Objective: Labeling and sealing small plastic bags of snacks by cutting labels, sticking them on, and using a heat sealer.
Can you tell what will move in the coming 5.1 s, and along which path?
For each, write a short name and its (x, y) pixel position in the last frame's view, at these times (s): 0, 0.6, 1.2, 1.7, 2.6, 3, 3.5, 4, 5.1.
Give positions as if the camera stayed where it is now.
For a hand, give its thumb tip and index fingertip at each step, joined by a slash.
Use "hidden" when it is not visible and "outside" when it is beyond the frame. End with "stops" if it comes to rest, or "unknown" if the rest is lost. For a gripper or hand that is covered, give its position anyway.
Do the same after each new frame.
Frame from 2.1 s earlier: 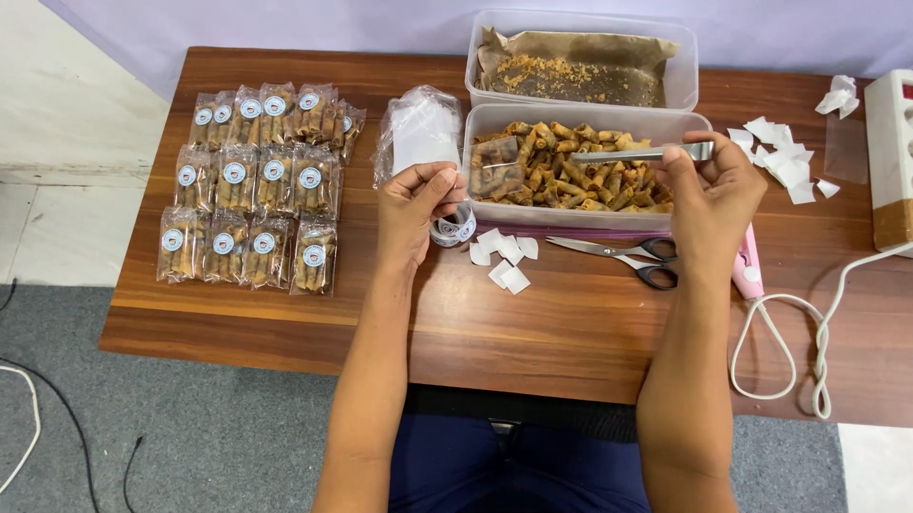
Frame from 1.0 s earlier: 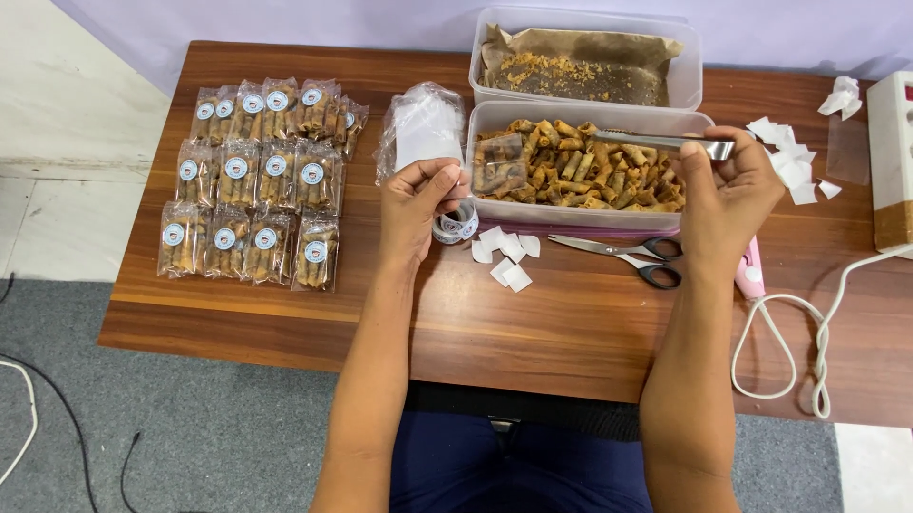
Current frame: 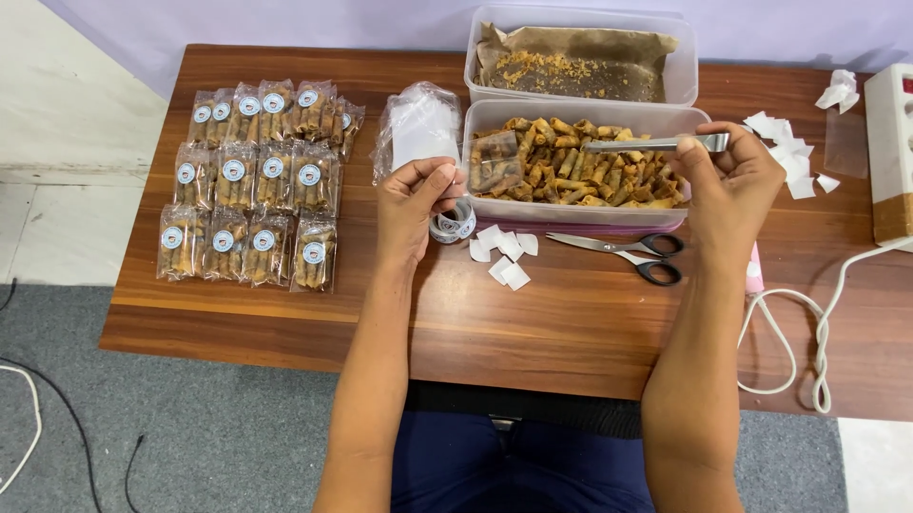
metal tongs: (658, 144) (660, 145) (647, 149) (642, 145) (643, 149) (649, 157) (646, 166) (657, 158) (605, 163)
left hand: (450, 170)/(451, 161) (448, 170)/(448, 160) (449, 171)/(449, 160) (450, 171)/(449, 160) (449, 172)/(449, 160) (449, 170)/(449, 161) (449, 169)/(449, 161) (452, 173)/(453, 165) (463, 180)/(468, 175)
right hand: (683, 139)/(693, 133) (693, 144)/(699, 142) (679, 146)/(687, 135) (669, 143)/(679, 127) (678, 147)/(681, 136) (680, 150)/(685, 142) (676, 155)/(679, 151) (694, 150)/(698, 148) (641, 154)/(643, 149)

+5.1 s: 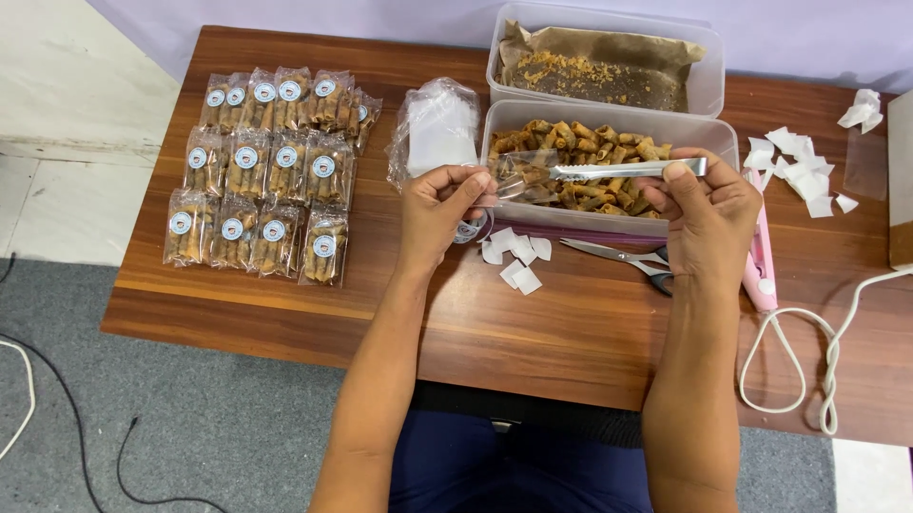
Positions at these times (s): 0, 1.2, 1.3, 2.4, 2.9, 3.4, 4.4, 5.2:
metal tongs: (629, 170) (584, 187) (584, 187) (651, 174) (674, 157) (634, 148) (660, 143) (679, 151)
small clear plastic bag: (516, 178) (529, 193) (530, 194) (515, 172) stops
fried snack roll: (536, 174) (502, 205) (502, 205) (495, 188) stops
left hand: (483, 179)/(488, 174) (507, 189)/(508, 179) (507, 190)/(508, 179) (484, 181)/(484, 167) stops
right hand: (668, 163)/(670, 158) (621, 174)/(626, 161) (620, 174)/(626, 161) (670, 172)/(680, 153) (700, 155)/(710, 144) (653, 162)/(671, 142) (678, 147)/(692, 135) (722, 147)/(727, 146)

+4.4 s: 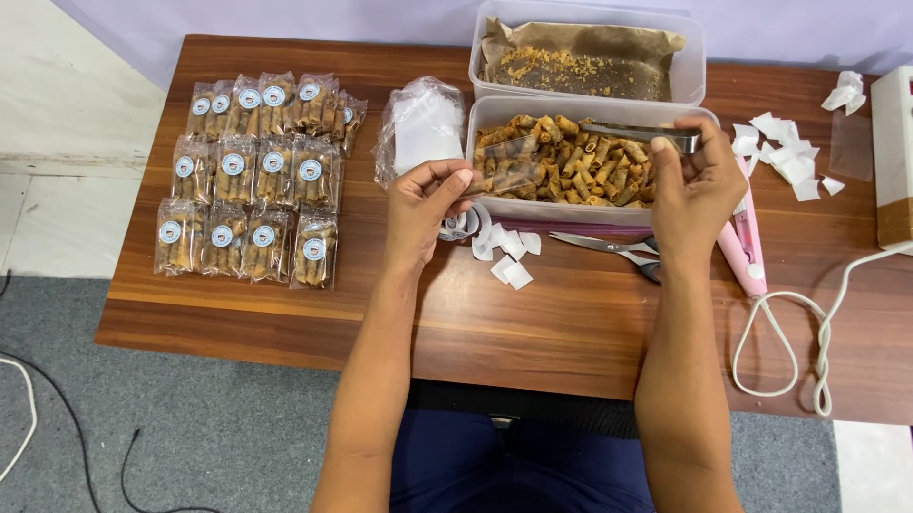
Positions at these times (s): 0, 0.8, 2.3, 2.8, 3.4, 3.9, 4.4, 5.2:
metal tongs: (639, 134) (659, 141) (572, 157) (568, 161) (573, 161) (650, 136) (687, 138) (669, 141)
fried snack roll: hidden (570, 139) (491, 163) (483, 166) (482, 171) (472, 168) stops
right hand: (657, 137)/(670, 125) (701, 136)/(706, 135) (614, 157)/(619, 148) (610, 160)/(616, 146) (616, 159)/(623, 147) (689, 138)/(697, 135) (713, 139)/(720, 132) (699, 138)/(704, 137)

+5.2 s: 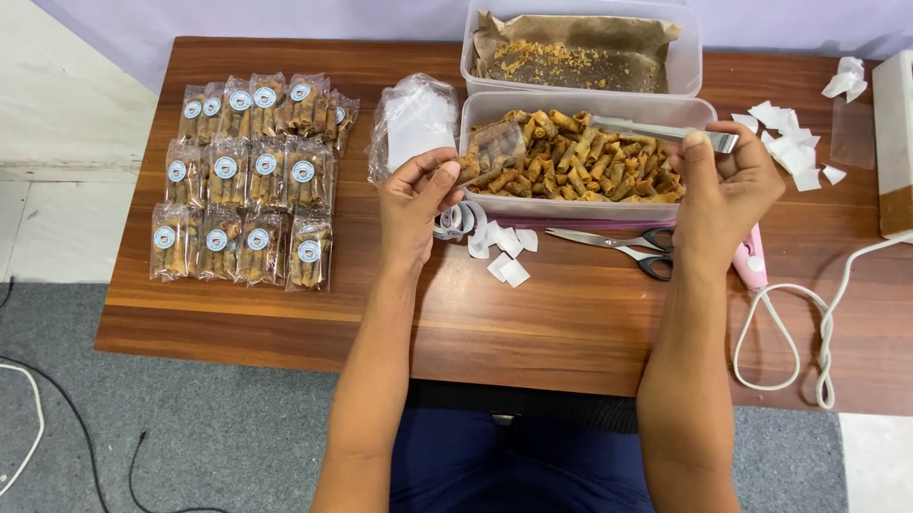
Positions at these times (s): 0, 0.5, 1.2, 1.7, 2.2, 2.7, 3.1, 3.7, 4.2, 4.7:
metal tongs: (663, 133) (661, 137) (616, 140) (575, 148) (558, 156) (566, 157) (561, 159) (659, 134) (706, 134) (662, 144)
fried snack roll: hidden (579, 142) (527, 143) (490, 150) (471, 160) (466, 164) (462, 167) (449, 157) stops
left hand: (456, 171)/(452, 151) (454, 170)/(452, 151) (462, 175)/(458, 159) (467, 173)/(462, 155) (469, 177)/(464, 157) (469, 177)/(465, 159) (470, 179)/(468, 160) (458, 173)/(455, 151) stops
right hand: (694, 130)/(699, 128) (696, 133)/(697, 133) (658, 136)/(660, 136) (621, 152)/(621, 144) (601, 158)/(605, 148) (605, 156)/(613, 144) (603, 158)/(610, 144) (701, 133)/(706, 129) (747, 134)/(750, 129) (691, 136)/(696, 135)

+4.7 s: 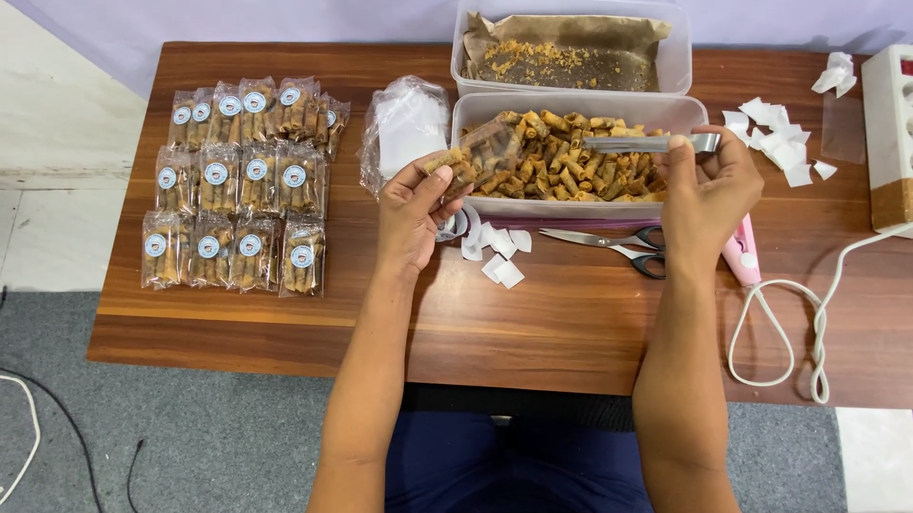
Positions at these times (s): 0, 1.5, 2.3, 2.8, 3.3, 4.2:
metal tongs: (652, 144) (599, 157) (586, 168) (578, 168) (623, 149) (629, 142)
small clear plastic bag: (474, 157) (477, 172) (486, 183) (486, 181) (474, 165) (459, 160)
fried snack roll: (441, 160) (452, 167) (464, 177) (464, 177) (445, 167) (431, 160)
fried snack roll: hidden (501, 165) (490, 184) (483, 186) (464, 177) hidden
left hand: (449, 175)/(449, 157) (459, 182)/(458, 162) (470, 189)/(466, 161) (472, 190)/(467, 163) (452, 182)/(449, 157) (439, 175)/(434, 149)
right hand: (681, 136)/(685, 134) (634, 149)/(643, 139) (625, 158)/(637, 141) (619, 161)/(628, 145) (668, 144)/(677, 132) (653, 140)/(667, 125)

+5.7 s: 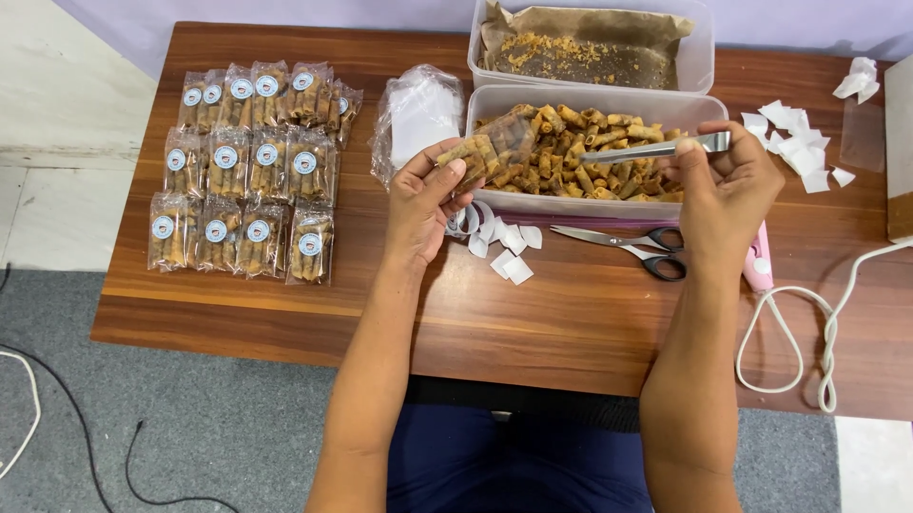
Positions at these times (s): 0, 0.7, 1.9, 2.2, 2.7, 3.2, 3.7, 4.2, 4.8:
metal tongs: (655, 150) (707, 138) (693, 129) (691, 128) (682, 134) (691, 131) (655, 136) (625, 150) (609, 156)
small clear plastic bag: (485, 152) (485, 152) (488, 153) (488, 152) (489, 153) (493, 157) (501, 167) (498, 164) (505, 174)
fried snack roll: (455, 154) (455, 153) (459, 155) (460, 155) (460, 154) (464, 158) (474, 164) (472, 163) (477, 168)
fried snack roll: hidden hidden hidden hidden (607, 142) (611, 140) (565, 145) (535, 166) (522, 170)
left hand: (463, 169)/(457, 144) (463, 170)/(457, 143) (468, 172)/(463, 144) (468, 171)/(463, 144) (469, 173)/(463, 145) (472, 174)/(468, 147) (479, 181)/(476, 155) (476, 179)/(473, 153) (482, 184)/(481, 158)
right hand: (684, 138)/(692, 131) (745, 133)/(751, 129) (726, 114)/(724, 146) (723, 115)/(722, 137) (714, 119)/(718, 128) (731, 121)/(728, 140) (706, 128)/(708, 125) (672, 140)/(677, 134) (654, 143)/(659, 134)

